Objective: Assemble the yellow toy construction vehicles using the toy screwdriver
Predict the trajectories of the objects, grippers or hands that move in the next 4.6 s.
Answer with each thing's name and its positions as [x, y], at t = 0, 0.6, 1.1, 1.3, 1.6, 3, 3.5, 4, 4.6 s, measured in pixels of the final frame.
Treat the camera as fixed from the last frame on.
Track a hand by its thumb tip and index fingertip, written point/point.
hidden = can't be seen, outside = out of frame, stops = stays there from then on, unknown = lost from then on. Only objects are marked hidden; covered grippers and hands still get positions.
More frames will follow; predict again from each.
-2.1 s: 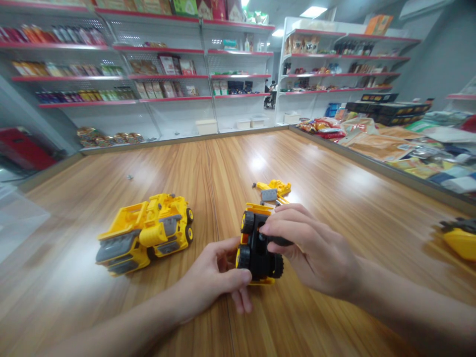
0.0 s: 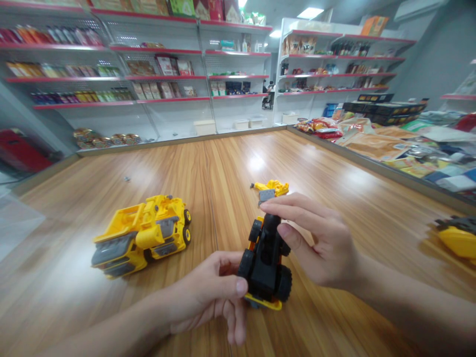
small yellow toy truck with black chassis: [265, 265] [265, 265] [265, 265] [265, 265] [266, 266] [266, 271] [259, 252] [251, 236] [254, 271]
black toy screwdriver: [271, 223] [268, 220] [268, 224] [271, 225] [275, 222] [275, 230] [303, 195] [291, 214] [302, 206]
left hand: [249, 286]/[269, 276] [249, 286]/[270, 273] [249, 286]/[270, 273] [249, 285]/[269, 275] [248, 285]/[269, 279] [248, 287]/[268, 278] [255, 290]/[258, 249] [230, 264]/[250, 240] [232, 268]/[238, 258]
right hand: [282, 230]/[264, 212] [279, 231]/[263, 213] [282, 231]/[263, 219] [281, 230]/[267, 220] [283, 231]/[275, 225] [272, 238]/[265, 228] [303, 186]/[293, 185] [273, 214]/[272, 222] [291, 203]/[287, 208]

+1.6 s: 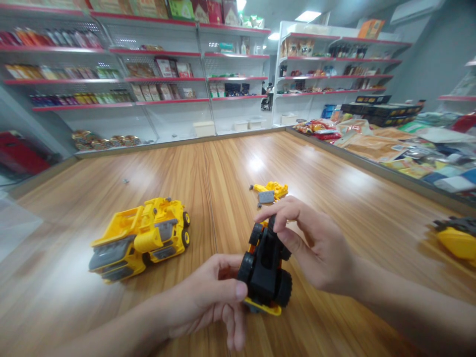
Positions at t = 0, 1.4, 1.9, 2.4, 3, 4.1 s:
small yellow toy truck with black chassis: [265, 269] [265, 274] [258, 254] [250, 238] [253, 274] [261, 299]
black toy screwdriver: [274, 225] [274, 233] [302, 197] [290, 216] [301, 207] hidden
left hand: [247, 289]/[268, 281] [247, 291]/[267, 281] [255, 293]/[257, 251] [229, 267]/[249, 243] [231, 271]/[237, 261] [234, 292]/[249, 250]
right hand: [282, 233]/[274, 228] [271, 241]/[264, 230] [302, 189]/[292, 187] [272, 216]/[271, 224] [290, 205]/[286, 209] unknown

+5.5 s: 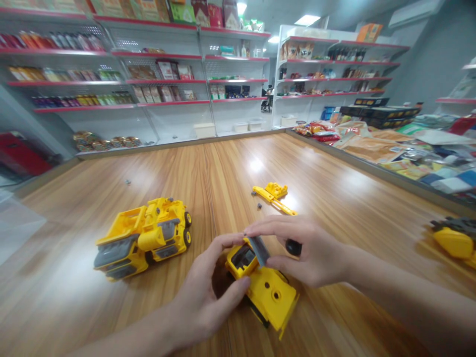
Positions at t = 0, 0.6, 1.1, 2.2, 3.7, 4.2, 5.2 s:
small yellow toy truck with black chassis: [263, 285] [236, 304] [236, 303] [239, 252] [241, 238] [241, 240] [243, 249]
black toy screwdriver: [293, 247] [294, 264] [294, 268] [283, 259] hidden [286, 226] [287, 259]
gray toy cab roof: [258, 250] [260, 266] [261, 276] [244, 260] [232, 241] [232, 244] [238, 252]
small gray toy screw: hidden [286, 218] [286, 218] [286, 218] [280, 218] [274, 231] hidden
left hand: [244, 282]/[246, 247] [240, 271]/[242, 231] [244, 274]/[253, 235] [243, 278]/[248, 246] [237, 258]/[240, 230] [238, 257]/[241, 232] [243, 268]/[249, 241]
right hand: [273, 263]/[249, 237] [277, 274]/[244, 259] [278, 286]/[240, 268] [256, 278]/[245, 241] [284, 218]/[283, 221] [275, 221]/[275, 227] [264, 258]/[257, 261]

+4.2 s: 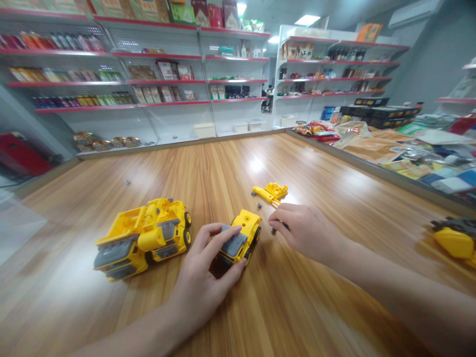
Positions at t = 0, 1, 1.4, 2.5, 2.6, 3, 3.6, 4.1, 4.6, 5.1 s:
small yellow toy truck with black chassis: [241, 240] [243, 249] [244, 250] [237, 259] [237, 259] [231, 257] [230, 254] stops
black toy screwdriver: [286, 226] [286, 259] [287, 260] [271, 266] [272, 265] [269, 244] [263, 251] [264, 247] [264, 255] [263, 255]
gray toy cab roof: [232, 244] [237, 252] [239, 255] [227, 280] [227, 280] [222, 274] [220, 268] [223, 271] [221, 270] [227, 265]
small gray toy screw: [274, 231] hidden hidden [242, 276] [242, 275] [238, 266] [237, 261] [240, 263] [236, 261] [244, 253]
left hand: [238, 257]/[241, 232] [243, 268]/[249, 240] [243, 270]/[250, 242] [238, 277]/[256, 270] [237, 277]/[255, 272] [233, 271]/[245, 267] [233, 266]/[241, 261] [237, 266]/[250, 257] [235, 264]/[245, 259] [236, 277]/[248, 251]
right hand: [275, 221]/[275, 226] [264, 258]/[257, 261] [265, 260]/[259, 261] [248, 280]/[259, 274] [253, 283]/[257, 275] [263, 252]/[245, 234] [257, 257]/[260, 259] [255, 254]/[260, 258] [252, 260]/[251, 259] [253, 255]/[255, 260]

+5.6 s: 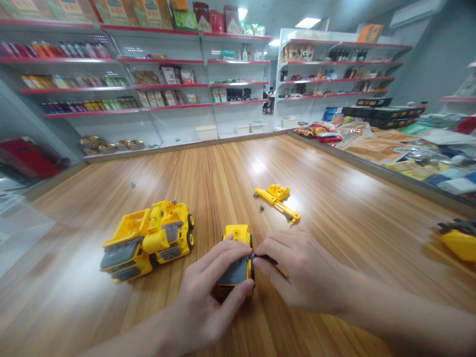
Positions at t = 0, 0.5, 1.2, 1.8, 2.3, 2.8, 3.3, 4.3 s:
small yellow toy truck with black chassis: [236, 259] [238, 265] [238, 269] [238, 270] stops
black toy screwdriver: [268, 259] [268, 263] [269, 268] [270, 270] [269, 269] [265, 271] [261, 269] [268, 274]
gray toy cab roof: [234, 272] [237, 280] [236, 286] [237, 288] [237, 287] [236, 288] stops
small gray toy screw: [252, 256] [254, 262] [253, 268] [254, 270] [254, 269] hidden hidden hidden
left hand: [245, 282]/[254, 256] [251, 291]/[256, 260] [254, 297]/[261, 268] [255, 299]/[261, 268] [256, 299]/[262, 268] [253, 297]/[261, 269] [254, 298]/[262, 269] [255, 303]/[259, 272]
right hand: [262, 263]/[262, 266] [265, 267]/[266, 272] [267, 275]/[262, 274] [267, 276]/[263, 275] [265, 277]/[262, 276] [265, 279]/[266, 280] [263, 276]/[265, 283] [267, 284]/[268, 287]

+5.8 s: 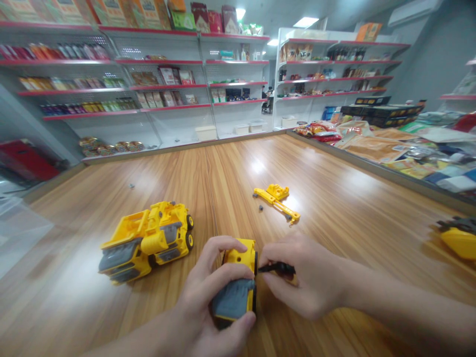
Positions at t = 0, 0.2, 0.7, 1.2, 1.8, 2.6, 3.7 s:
small yellow toy truck with black chassis: [237, 281] [242, 267] [244, 260] [242, 258] [249, 283] [249, 277] [249, 277]
black toy screwdriver: [278, 269] [279, 256] [278, 257] [279, 252] [293, 211] [292, 213] hidden
gray toy cab roof: [231, 298] [226, 264] [227, 256] [228, 234] [243, 248] [241, 244] [241, 244]
yellow toy crane turret: [277, 192] [277, 192] [277, 192] [277, 192] [277, 192] [277, 192] [291, 197]
left hand: [246, 306]/[255, 279] [230, 287]/[253, 282] [228, 272]/[239, 257] [224, 257]/[240, 245] [241, 291]/[254, 277] [245, 292]/[257, 265] [246, 294]/[257, 265]
right hand: [273, 282]/[268, 281] [274, 263]/[259, 253] [274, 263]/[265, 260] [270, 252]/[278, 258] [288, 212]/[293, 210] [286, 213]/[289, 217] [296, 204]/[290, 195]

